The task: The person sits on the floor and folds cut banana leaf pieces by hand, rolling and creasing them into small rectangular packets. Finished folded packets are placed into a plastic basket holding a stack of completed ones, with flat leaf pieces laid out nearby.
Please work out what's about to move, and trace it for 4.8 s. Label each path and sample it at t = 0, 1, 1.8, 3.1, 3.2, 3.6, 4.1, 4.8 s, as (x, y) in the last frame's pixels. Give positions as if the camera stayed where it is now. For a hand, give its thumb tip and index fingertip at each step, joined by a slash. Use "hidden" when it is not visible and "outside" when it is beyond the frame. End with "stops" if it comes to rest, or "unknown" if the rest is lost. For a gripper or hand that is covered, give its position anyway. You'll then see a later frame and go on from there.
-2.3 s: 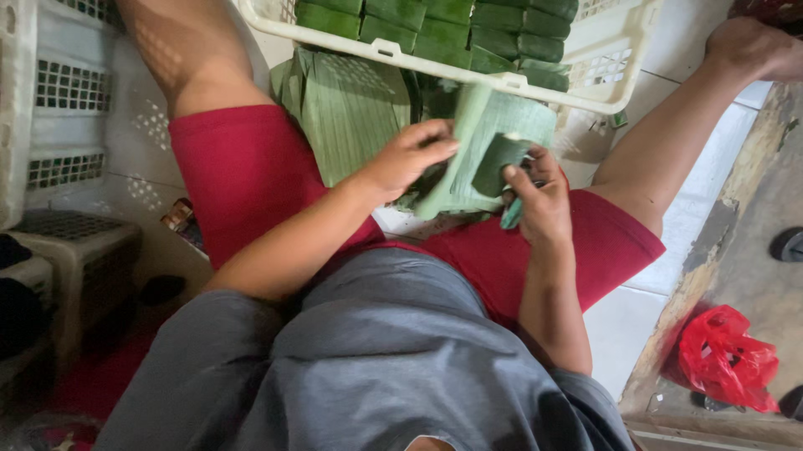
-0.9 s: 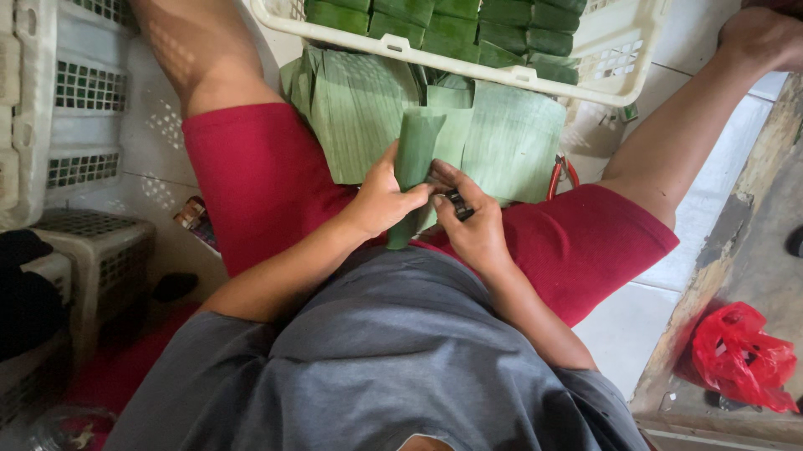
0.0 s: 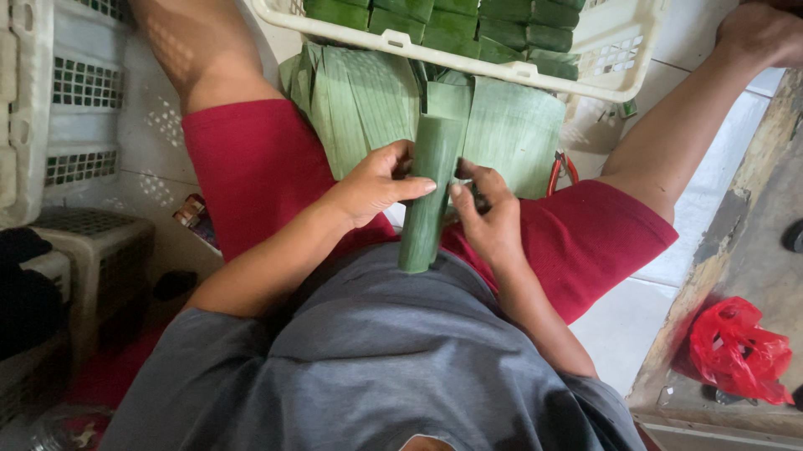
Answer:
small teal stapler: (476, 197) (467, 214) (470, 197) (450, 215) (448, 216) (431, 220) (482, 189) (483, 218)
banana leaf wrapper: (428, 192) (421, 223) (424, 226) (395, 237) (392, 238) (382, 248) (406, 213) (434, 213)
left hand: (430, 187)/(435, 161) (425, 174)/(426, 165) (428, 167)/(433, 166) (438, 189)/(433, 187) (438, 191)/(431, 190) (430, 204)/(427, 202) (425, 178)/(437, 164) (440, 225)/(438, 166)
right hand: (458, 190)/(463, 165) (454, 173)/(450, 165) (448, 184)/(446, 174) (427, 231)/(449, 191) (426, 232)/(450, 189) (417, 233)/(436, 211) (457, 182)/(466, 156) (462, 209)/(465, 195)

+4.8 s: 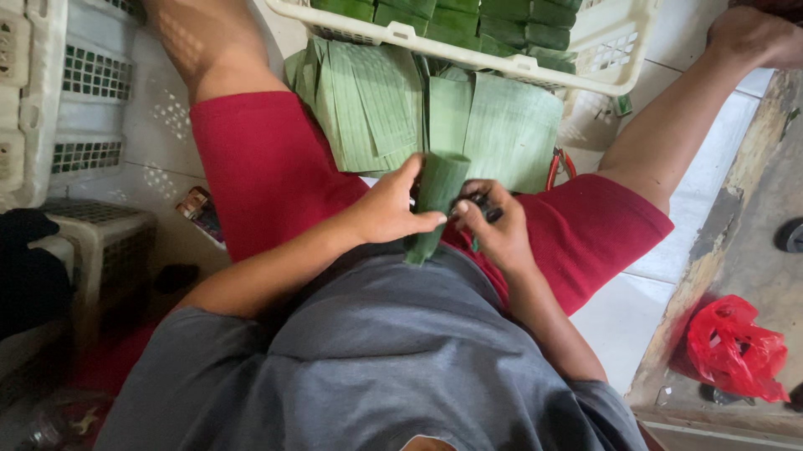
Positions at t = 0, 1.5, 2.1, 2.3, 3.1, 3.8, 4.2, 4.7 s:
small teal stapler: (483, 213) (472, 220) (469, 225) (471, 222) (447, 223) (436, 217) (499, 172) (431, 145)
banana leaf wrapper: (435, 207) (429, 230) (427, 240) (429, 238) (408, 226) (401, 231) (402, 187) hidden
left hand: (441, 218)/(439, 161) (433, 195)/(440, 195) (441, 218)/(435, 201) (441, 211)/(437, 205) (428, 183)/(428, 191) (428, 197)/(427, 198) (407, 160)/(420, 160) unknown
right hand: (462, 204)/(465, 191) (449, 217)/(451, 203) (450, 209)/(454, 207) (452, 206)/(451, 200) (429, 231)/(446, 184) (422, 226)/(438, 194) (493, 179)/(494, 157) (413, 124)/(416, 113)

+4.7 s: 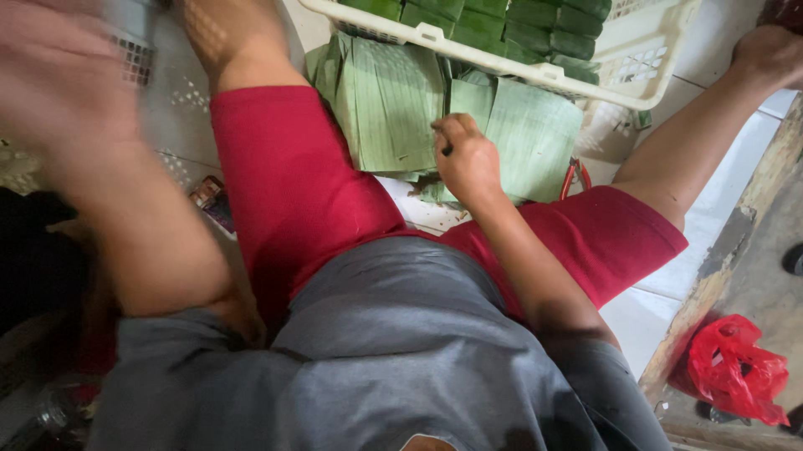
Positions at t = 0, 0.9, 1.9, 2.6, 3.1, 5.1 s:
small teal stapler: (447, 148) (465, 143) hidden hidden hidden hidden
narrow pale banana leaf strip: hidden (376, 113) (370, 116) (411, 132) (390, 133) (424, 163)
dark green banana leaf strip: hidden hidden (420, 100) (440, 120) (434, 107) hidden
right hand: (430, 125)/(433, 114) (435, 123)/(438, 124) (393, 139)/(427, 93) (429, 148)/(440, 116) (428, 144)/(456, 116) unknown

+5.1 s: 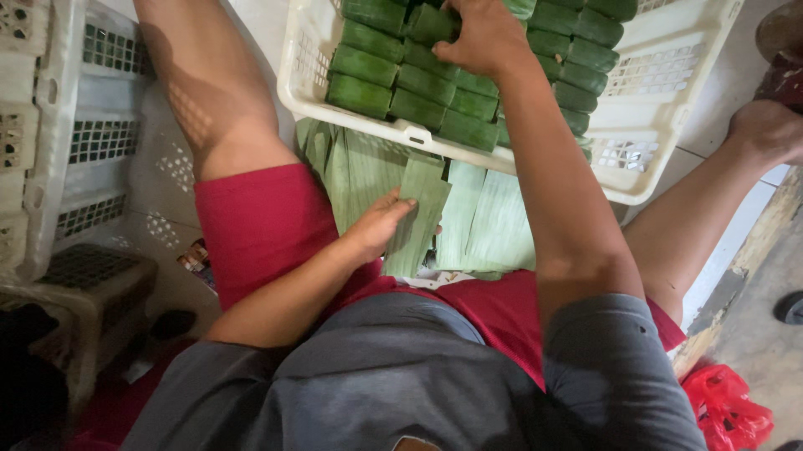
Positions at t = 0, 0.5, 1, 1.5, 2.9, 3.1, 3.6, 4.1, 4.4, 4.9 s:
small teal stapler: hidden hidden hidden (454, 214) hidden (446, 296) (466, 276) (466, 265) (495, 272) (508, 266)
small folded leaf packet: hidden (423, 69) (437, 71) (421, 196) (434, 247) (433, 246) (434, 247) (433, 262) (470, 242) (493, 230)
narrow pale banana leaf strip: (417, 215) (417, 214) (417, 213) (412, 207) (440, 228) (439, 230) (433, 244) (433, 258) (470, 242) (493, 230)
banana leaf wrapper: (460, 210) (460, 210) (460, 210) (460, 210) (460, 210) (460, 210) (460, 210) (460, 210) (460, 210) (468, 236)
left hand: (419, 198)/(434, 191) (420, 195)/(434, 188) (421, 191)/(437, 184) (402, 170)/(422, 172) (438, 231)/(448, 227) (432, 224)/(441, 226) (431, 253)/(440, 240) (442, 264)/(432, 251) (459, 206)/(448, 196) (456, 191)/(452, 184)

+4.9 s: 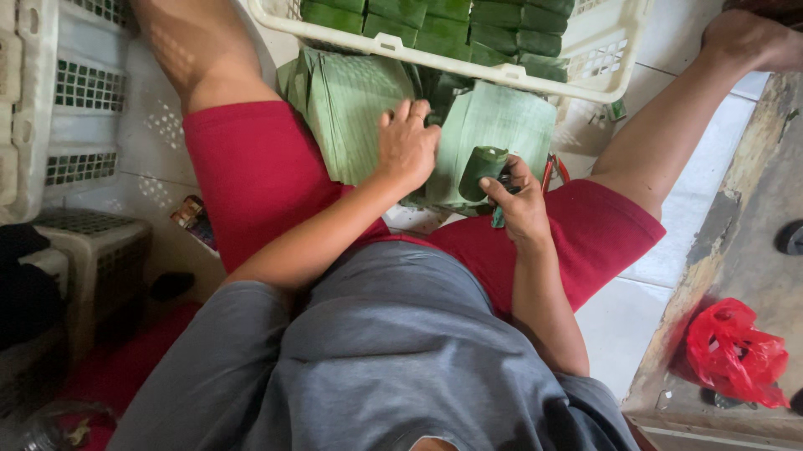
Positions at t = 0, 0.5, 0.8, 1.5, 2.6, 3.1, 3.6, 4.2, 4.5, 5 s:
small teal stapler: (501, 207) (505, 207) (499, 220) hidden (456, 190) (462, 213) (463, 210) (469, 193) (468, 195) (470, 188)
banana leaf wrapper: (449, 144) (443, 138) (418, 147) (429, 176) (415, 166) (420, 203) (416, 217) (413, 226) stops
left hand: (441, 136)/(437, 130) (445, 117)/(444, 121) (394, 139)/(411, 132) (431, 184)/(439, 155) (421, 174)/(422, 138) (435, 198)/(431, 157) (423, 158)/(432, 158) (421, 167)/(428, 161) (424, 165)/(434, 170) (431, 171)/(428, 171)
right hand: (480, 176)/(487, 153) (495, 168)/(503, 146) (488, 182)/(491, 154) (440, 179)/(440, 160) (430, 187)/(447, 153) (445, 170)/(450, 150) (448, 157)/(451, 156) (443, 181)/(445, 175) (443, 184)/(444, 178) (444, 174)/(447, 169)

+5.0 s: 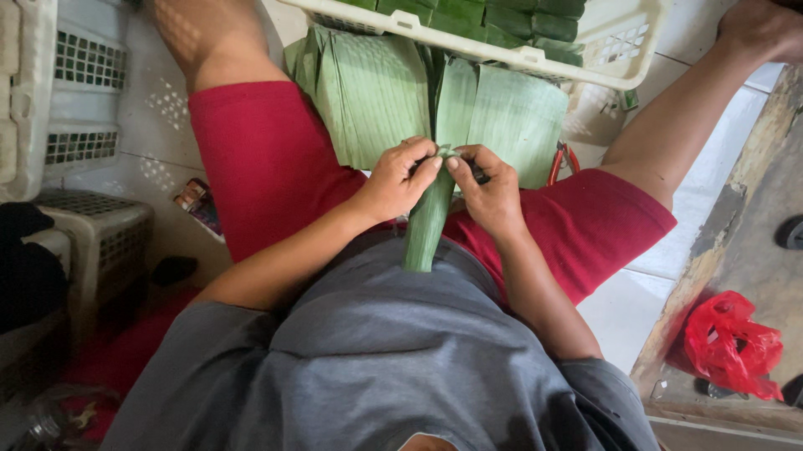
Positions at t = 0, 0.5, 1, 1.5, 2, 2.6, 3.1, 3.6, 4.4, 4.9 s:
small teal stapler: (478, 177) (454, 221) (458, 204) (447, 199) (483, 177) (476, 218) (479, 202) (460, 215) (466, 215) (472, 209)
banana leaf wrapper: (429, 213) (408, 203) (399, 221) (394, 229) (409, 210) (434, 171) (431, 217) (424, 234) (426, 230) (425, 217)
left hand: (439, 159)/(436, 158) (423, 142)/(436, 160) (437, 173)/(436, 174) (441, 181)/(438, 179) (437, 158)/(450, 161) (439, 182)/(433, 129) (434, 182)/(439, 172) (430, 201)/(432, 192) (436, 206)/(426, 196) (428, 179)/(441, 188)
right hand: (452, 161)/(455, 157) (449, 189)/(445, 176) (434, 221)/(452, 174) (435, 209)/(451, 179) (465, 171)/(473, 139) (459, 206)/(461, 192) (458, 181)/(460, 176) (439, 208)/(445, 194) (445, 203)/(447, 196) (455, 189)/(455, 189)

